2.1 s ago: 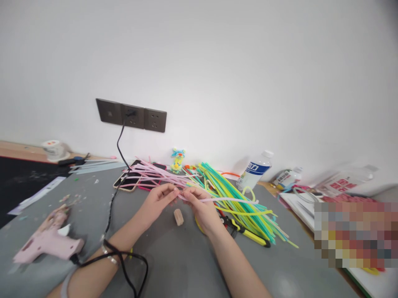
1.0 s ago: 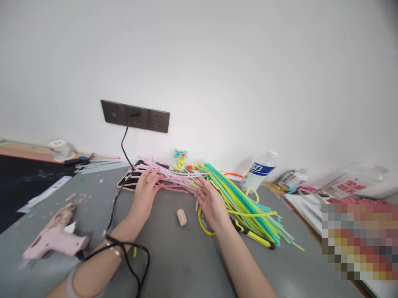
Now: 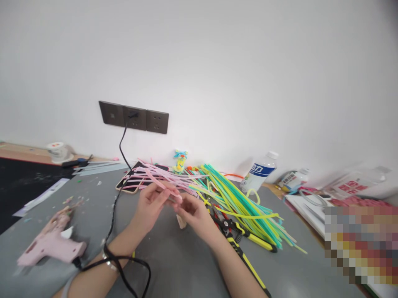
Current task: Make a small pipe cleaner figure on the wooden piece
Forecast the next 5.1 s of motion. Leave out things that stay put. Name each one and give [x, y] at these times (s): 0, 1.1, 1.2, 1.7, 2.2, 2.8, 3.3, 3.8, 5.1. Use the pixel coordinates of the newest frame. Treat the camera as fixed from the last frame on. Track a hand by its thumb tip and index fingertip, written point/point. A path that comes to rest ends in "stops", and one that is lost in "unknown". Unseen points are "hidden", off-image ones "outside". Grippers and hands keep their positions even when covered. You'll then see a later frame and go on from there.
pink pipe cleaner: [163, 186] [210, 184] [209, 184] [204, 185] [211, 193] [209, 185] [208, 184] [225, 204] [225, 203]
left hand: [169, 189]/[173, 190] [182, 196]/[181, 195] [179, 192]/[178, 192] [185, 201]/[183, 204] [176, 186]/[175, 190] [182, 194]/[178, 201] [187, 198]/[186, 206] [178, 187]/[175, 193] [178, 187]/[175, 191]
right hand: [175, 206]/[173, 202] [198, 188]/[195, 189] [198, 188]/[195, 190] [199, 188]/[196, 187] [195, 191]/[193, 191] [197, 188]/[194, 190] [198, 188]/[196, 191] [191, 192]/[190, 194] [192, 192]/[192, 192]

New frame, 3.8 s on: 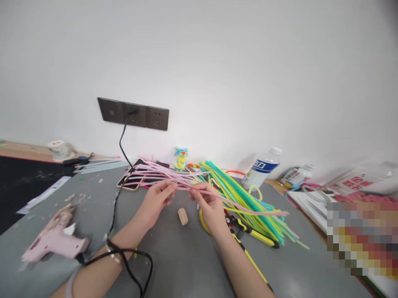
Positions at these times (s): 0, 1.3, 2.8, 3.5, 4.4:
pink pipe cleaner: [227, 201] [226, 200] [229, 198] [231, 178] [235, 206]
left hand: [179, 184]/[176, 191] [179, 184]/[176, 188] [179, 186]/[175, 192] [188, 198]/[186, 203] [182, 189]/[182, 191]

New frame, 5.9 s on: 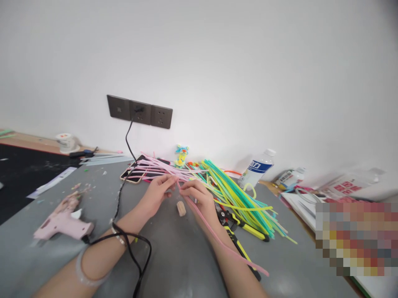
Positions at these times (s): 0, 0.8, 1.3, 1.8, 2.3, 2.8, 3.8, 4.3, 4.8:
pink pipe cleaner: [215, 234] [207, 163] [230, 199] [223, 186] [207, 170] [229, 211] [222, 188] [226, 190] [209, 174]
left hand: [179, 177]/[175, 185] [191, 199]/[185, 203] [185, 182]/[182, 189] [186, 186]/[183, 191] [187, 189]/[185, 194] [185, 181]/[182, 189] [180, 177]/[182, 188] [185, 185]/[183, 191] [188, 192]/[186, 201]
right hand: [182, 194]/[179, 197] [187, 189]/[189, 186] [189, 188]/[191, 191] [189, 187]/[191, 188] [188, 186]/[192, 187] [185, 190]/[189, 194] [191, 184]/[193, 186] [187, 188]/[186, 189] [192, 190]/[193, 190]

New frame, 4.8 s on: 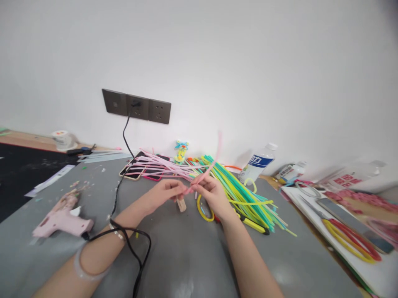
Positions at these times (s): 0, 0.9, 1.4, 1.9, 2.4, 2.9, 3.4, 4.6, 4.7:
pink pipe cleaner: [209, 170] [211, 162] [209, 163] [224, 177] [208, 163] [203, 164] [215, 177] [196, 180] [196, 180]
left hand: [188, 188]/[185, 197] [189, 187]/[178, 193] [190, 191]/[176, 198] [183, 176]/[182, 182] [188, 185]/[182, 194] [188, 190]/[187, 195] [187, 181]/[184, 189] [186, 203]/[174, 207] [185, 200]/[176, 205]
right hand: [192, 185]/[192, 185] [189, 182]/[188, 182] [188, 186]/[188, 186] [192, 179]/[193, 179] [188, 182]/[188, 181] [190, 187]/[189, 187] [189, 185]/[188, 185] [186, 193]/[186, 193] [187, 191]/[187, 191]

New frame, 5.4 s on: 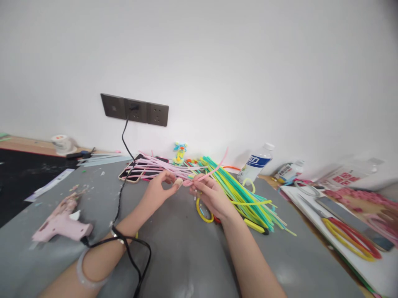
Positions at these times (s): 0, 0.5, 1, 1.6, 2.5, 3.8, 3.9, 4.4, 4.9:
small wooden piece: [178, 183] [182, 181] [182, 181] [184, 185] [180, 183] [181, 195] [181, 199] [186, 201] [180, 196]
left hand: [180, 184]/[176, 182] [183, 186]/[181, 176] [184, 185]/[181, 176] [185, 187]/[186, 173] [185, 188]/[179, 183] [185, 199]/[183, 196] [184, 202]/[183, 199] [184, 204]/[185, 199] [180, 198]/[183, 197]
right hand: [196, 182]/[196, 182] [193, 182]/[195, 182] [191, 182]/[192, 184] [194, 179]/[193, 184] [194, 180]/[195, 180] [199, 175]/[202, 181] stops

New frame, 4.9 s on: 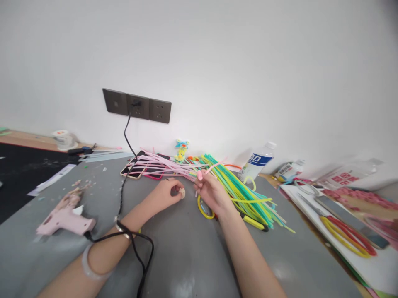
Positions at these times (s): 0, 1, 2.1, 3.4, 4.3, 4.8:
pink pipe cleaner: [209, 170] [210, 171] [215, 173] [214, 173] [205, 177] [205, 176]
small wooden piece: [182, 192] [188, 183] [181, 176] [184, 181] [189, 186] [189, 187]
left hand: [181, 194]/[184, 193] [186, 186]/[189, 182] [185, 178]/[184, 175] [187, 185]/[183, 182] [190, 189]/[191, 177] [189, 190]/[191, 176]
right hand: [201, 172]/[203, 177] [204, 170]/[205, 174] [209, 169]/[210, 173] [204, 170]/[205, 175] [197, 176]/[197, 183] [197, 176]/[199, 185]

